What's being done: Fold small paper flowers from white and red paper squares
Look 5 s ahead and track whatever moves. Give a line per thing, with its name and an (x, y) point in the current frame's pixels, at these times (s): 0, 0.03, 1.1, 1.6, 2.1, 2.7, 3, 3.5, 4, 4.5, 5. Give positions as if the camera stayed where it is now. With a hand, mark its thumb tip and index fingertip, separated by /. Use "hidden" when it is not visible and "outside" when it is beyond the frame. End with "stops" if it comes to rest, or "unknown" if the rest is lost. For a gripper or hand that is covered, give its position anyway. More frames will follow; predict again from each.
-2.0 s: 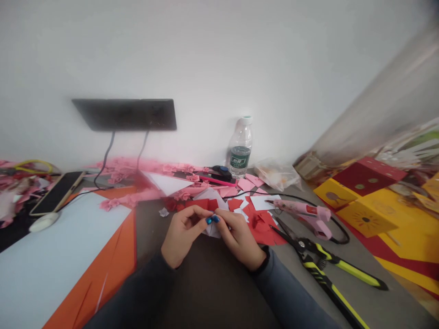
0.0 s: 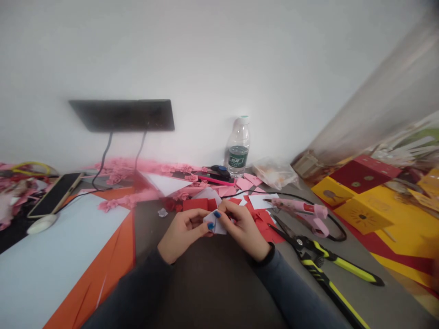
small white folded paper: (215, 223) (215, 223) (208, 214) (203, 214) (202, 216) (197, 219) (196, 224) (198, 220) (200, 213) (206, 215) (204, 216)
left hand: (216, 223)/(218, 222) (217, 224)/(217, 223) (213, 216)/(214, 211) (211, 215)/(212, 207) (205, 211)/(207, 207) (204, 210)/(199, 223) (205, 211)/(202, 219) (207, 211)/(202, 218) (205, 209)/(205, 208) (205, 211)/(208, 208) (204, 215)/(207, 208)
right hand: (215, 210)/(221, 222) (214, 210)/(220, 221) (219, 209)/(212, 209) (212, 214)/(203, 208) (221, 209)/(210, 202) (207, 211)/(208, 218) (206, 214)/(208, 225) (212, 209)/(212, 222) (212, 208)/(214, 218) (212, 209)/(216, 220) (209, 219)/(213, 229)

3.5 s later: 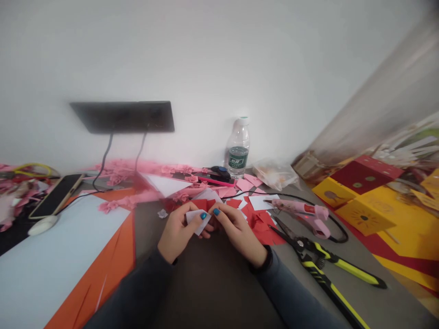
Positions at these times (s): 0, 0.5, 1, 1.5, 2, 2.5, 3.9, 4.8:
small white folded paper: (198, 221) (200, 215) (206, 217) (204, 217) (207, 216) stops
left hand: (207, 212)/(203, 219) (205, 210)/(205, 209) (205, 212)/(208, 209) (204, 217)/(207, 209) (199, 216)/(206, 199) (198, 218)/(207, 200) (206, 212)/(200, 223) (204, 210)/(199, 225)
right hand: (212, 211)/(212, 223) (212, 209)/(214, 219) (212, 211)/(216, 221) (209, 221)/(213, 230) (206, 218)/(216, 227) (208, 219)/(215, 229) (211, 210)/(213, 225) (212, 209)/(216, 224)

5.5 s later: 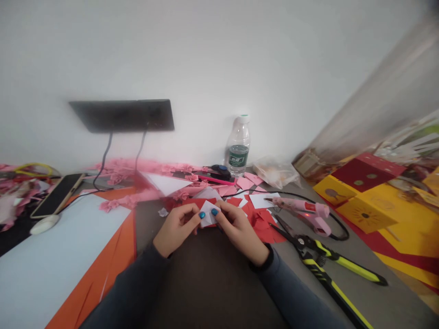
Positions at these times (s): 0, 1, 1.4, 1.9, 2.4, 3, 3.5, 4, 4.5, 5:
small white folded paper: (209, 215) (205, 224) (206, 220) (203, 211) (204, 222) (203, 220) (202, 219) (198, 216) (195, 216) (201, 214)
left hand: (208, 213)/(198, 225) (213, 228)/(212, 232) (215, 225)/(212, 230) (207, 213)/(213, 214) (206, 211)/(212, 214) (210, 218)/(214, 218) (210, 217)/(214, 222) (205, 211)/(210, 211) (203, 209)/(206, 219) (202, 207)/(201, 208)
right hand: (211, 209)/(214, 221) (207, 214)/(219, 227) (212, 208)/(213, 215) (212, 215)/(206, 205) (210, 215)/(211, 219) (211, 210)/(217, 216) (210, 211)/(216, 216) (211, 211)/(211, 213) (212, 207)/(210, 218) (212, 207)/(212, 213)

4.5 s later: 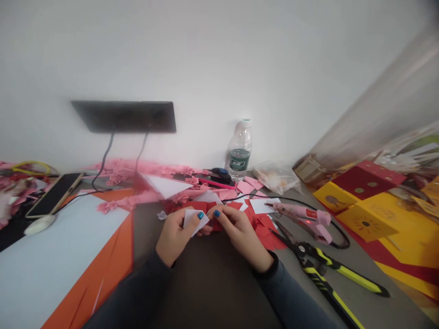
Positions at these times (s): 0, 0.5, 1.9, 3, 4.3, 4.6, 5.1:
small white folded paper: (195, 220) (202, 218) (209, 214) (213, 222) (204, 214) (204, 215) (209, 215)
left hand: (203, 213)/(206, 224) (202, 211)/(201, 212) (201, 217)/(202, 211) (205, 217)/(206, 214) (209, 219)/(208, 210) (208, 217)/(208, 210) (214, 220)/(216, 217)
right hand: (212, 212)/(210, 222) (213, 212)/(213, 218) (209, 219)/(211, 221) (210, 215)/(215, 224) (210, 213)/(207, 230) (217, 212)/(216, 212) (213, 215)/(212, 216)

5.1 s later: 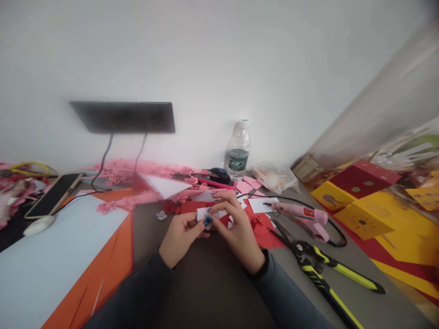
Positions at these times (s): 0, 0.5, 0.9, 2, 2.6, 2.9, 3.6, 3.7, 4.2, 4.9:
small white folded paper: (208, 215) (208, 216) (205, 218) (206, 226) (209, 233) (208, 220) (207, 220) (207, 220) (208, 221) (210, 217)
left hand: (213, 219)/(215, 216) (212, 218)/(216, 217) (207, 215)/(212, 221) (210, 224)/(211, 228) (213, 238)/(216, 242) (209, 218)/(207, 218) (206, 219)/(207, 209) (206, 219)/(207, 209) (207, 219)/(207, 210) (208, 220)/(203, 216)
right hand: (211, 214)/(211, 215) (212, 213)/(213, 213) (212, 216)/(208, 222) (217, 223)/(215, 221) (217, 237)/(211, 229) (213, 219)/(217, 222) (207, 223)/(204, 206) (207, 223)/(205, 209) (208, 223)/(209, 212) (209, 223)/(212, 208)

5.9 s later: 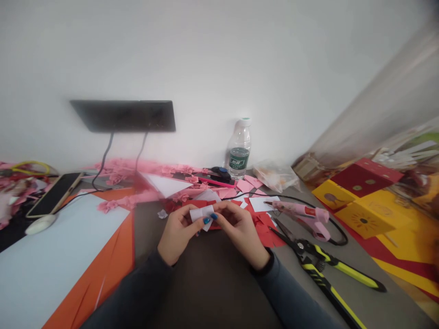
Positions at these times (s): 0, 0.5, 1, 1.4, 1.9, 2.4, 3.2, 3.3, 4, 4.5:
small white folded paper: (204, 216) (204, 218) (204, 214) (204, 216) (206, 215) (207, 217) (206, 222) (205, 220) (207, 227) (209, 220)
left hand: (210, 220)/(204, 219) (213, 219)/(213, 232) (212, 217)/(217, 220) (206, 217)/(212, 227) (205, 219)/(213, 207) (207, 220)/(214, 207) (206, 214)/(217, 221) (203, 213)/(214, 220) (208, 214)/(215, 231) (210, 219)/(209, 223)
right hand: (212, 215)/(210, 215) (211, 214)/(214, 222) (215, 211)/(214, 211) (212, 214)/(211, 209) (215, 212)/(214, 211) (214, 214)/(215, 219) (217, 219)/(208, 223) (216, 220)/(208, 225) (208, 219)/(213, 223) (210, 214)/(214, 225)

